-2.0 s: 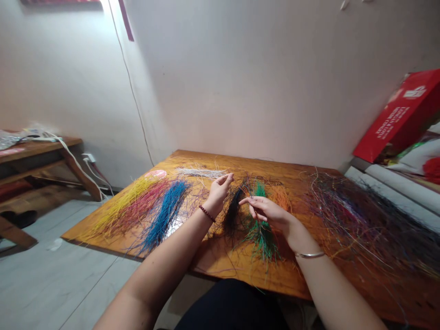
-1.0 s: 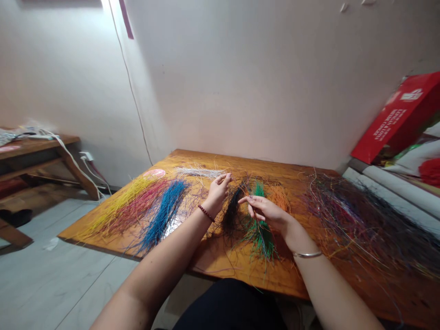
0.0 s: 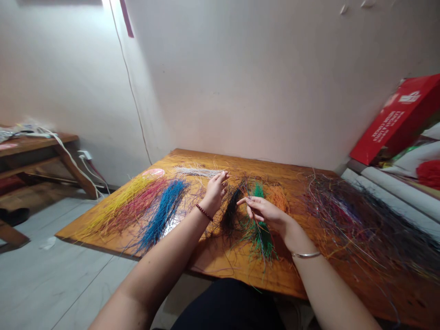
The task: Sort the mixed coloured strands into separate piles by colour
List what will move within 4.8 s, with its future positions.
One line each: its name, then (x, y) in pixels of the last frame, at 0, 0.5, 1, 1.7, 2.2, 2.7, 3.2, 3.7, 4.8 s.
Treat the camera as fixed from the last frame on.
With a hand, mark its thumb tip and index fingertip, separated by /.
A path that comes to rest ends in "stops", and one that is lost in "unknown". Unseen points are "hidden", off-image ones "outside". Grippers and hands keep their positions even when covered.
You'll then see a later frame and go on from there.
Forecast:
left hand: (228, 174)/(227, 175) (222, 168)/(228, 172) (222, 170)/(225, 174) (225, 171)/(226, 182) (234, 177)/(237, 189) (227, 174)/(231, 185) (222, 169)/(227, 185) (214, 167)/(221, 180) (220, 168)/(228, 180)

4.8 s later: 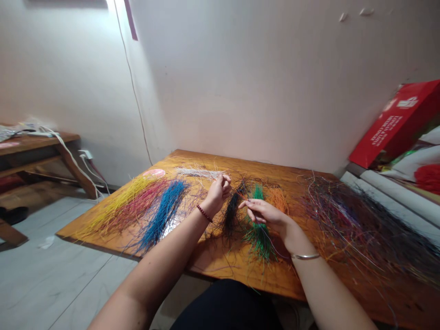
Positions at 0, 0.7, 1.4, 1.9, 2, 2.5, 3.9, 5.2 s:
bunch of mixed coloured strands: (228, 186) (209, 184) (228, 187) (240, 192) (241, 192) (241, 192) (233, 190) (240, 192)
left hand: (221, 170)/(229, 182) (196, 164)/(204, 172) (228, 173)/(229, 184) (244, 184)/(240, 198) (244, 184)/(240, 199) (242, 183)/(241, 198) (233, 176)/(235, 188) (242, 181)/(242, 194)
right hand: (245, 203)/(239, 209) (251, 199)/(246, 204) (277, 182)/(278, 188) (257, 191)/(263, 198) (254, 194)/(263, 200) (250, 196)/(257, 200) (247, 207)/(258, 206) (246, 204)/(245, 210)

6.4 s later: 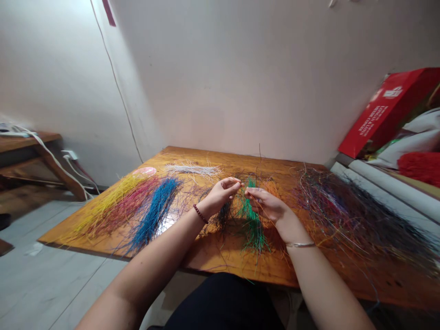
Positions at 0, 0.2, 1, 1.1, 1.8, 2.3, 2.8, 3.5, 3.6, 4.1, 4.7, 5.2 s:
small bunch of orange strands: (254, 202) (254, 202) (252, 202) (252, 202) (250, 204) (250, 203) (252, 202) (252, 201) (252, 202) (286, 190) (299, 183) (280, 203)
left hand: (243, 185)/(242, 186) (243, 185)/(241, 186) (241, 183)/(244, 181) (241, 183)/(244, 180) (242, 182)/(239, 187) (241, 181)/(237, 187) (240, 183)/(242, 179) (240, 182)/(237, 185) (240, 182)/(237, 186) (236, 179)/(237, 182) stops
right hand: (247, 190)/(246, 194) (247, 191)/(245, 195) (244, 191)/(243, 196) (244, 191)/(244, 195) (242, 197)/(243, 198) (242, 197)/(239, 196) (245, 195)/(242, 192) (244, 196)/(243, 198) (244, 197)/(242, 198) (295, 176)/(288, 185) (298, 172)/(298, 172) (286, 194)/(287, 195)

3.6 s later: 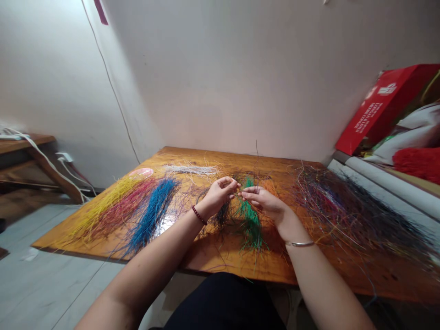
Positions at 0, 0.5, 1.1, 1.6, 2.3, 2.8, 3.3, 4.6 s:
small bunch of orange strands: (250, 201) (283, 189) (296, 181) (278, 202) (275, 206) hidden hidden hidden
right hand: (242, 196)/(240, 197) (292, 174)/(285, 183) (295, 170)/(295, 170) (284, 192)/(285, 193) (279, 179)/(281, 185) (266, 177)/(271, 190) (260, 176)/(268, 191) (252, 184)/(258, 194)

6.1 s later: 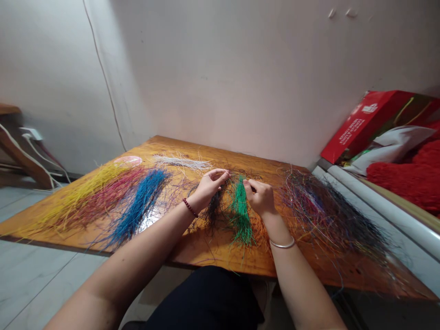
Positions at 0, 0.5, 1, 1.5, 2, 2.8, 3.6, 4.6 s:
bunch of mixed coloured strands: (221, 183) (222, 183) (222, 184) (213, 179) (215, 179) (225, 185) (225, 184) (217, 181)
left hand: (230, 173)/(230, 174) (231, 174)/(231, 171) (231, 176)/(229, 178) (222, 168)/(219, 172) (223, 168)/(219, 171) (235, 179)/(231, 181) (234, 178)/(231, 182) (227, 171)/(226, 174)

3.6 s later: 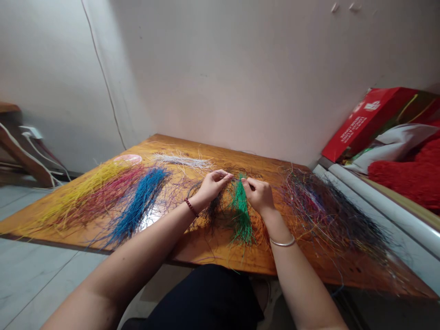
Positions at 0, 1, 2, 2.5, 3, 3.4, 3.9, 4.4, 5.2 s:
bunch of mixed coloured strands: (225, 182) (217, 179) (220, 181) (214, 178) (210, 177) (212, 179) (214, 180) (215, 183) (201, 178)
left hand: (234, 176)/(231, 180) (227, 169)/(226, 172) (228, 171)/(227, 173) (223, 167)/(222, 170) (218, 168)/(216, 172) (215, 167)/(215, 180) (218, 171)/(222, 170) (220, 170)/(221, 186) (198, 157)/(201, 173)
right hand: (242, 181)/(248, 193) (245, 180)/(250, 192) (245, 180)/(251, 192) (248, 178)/(254, 190) (247, 178)/(254, 191) (246, 179)/(254, 192) (247, 178)/(254, 192) (249, 177)/(253, 190) (266, 171)/(266, 185)

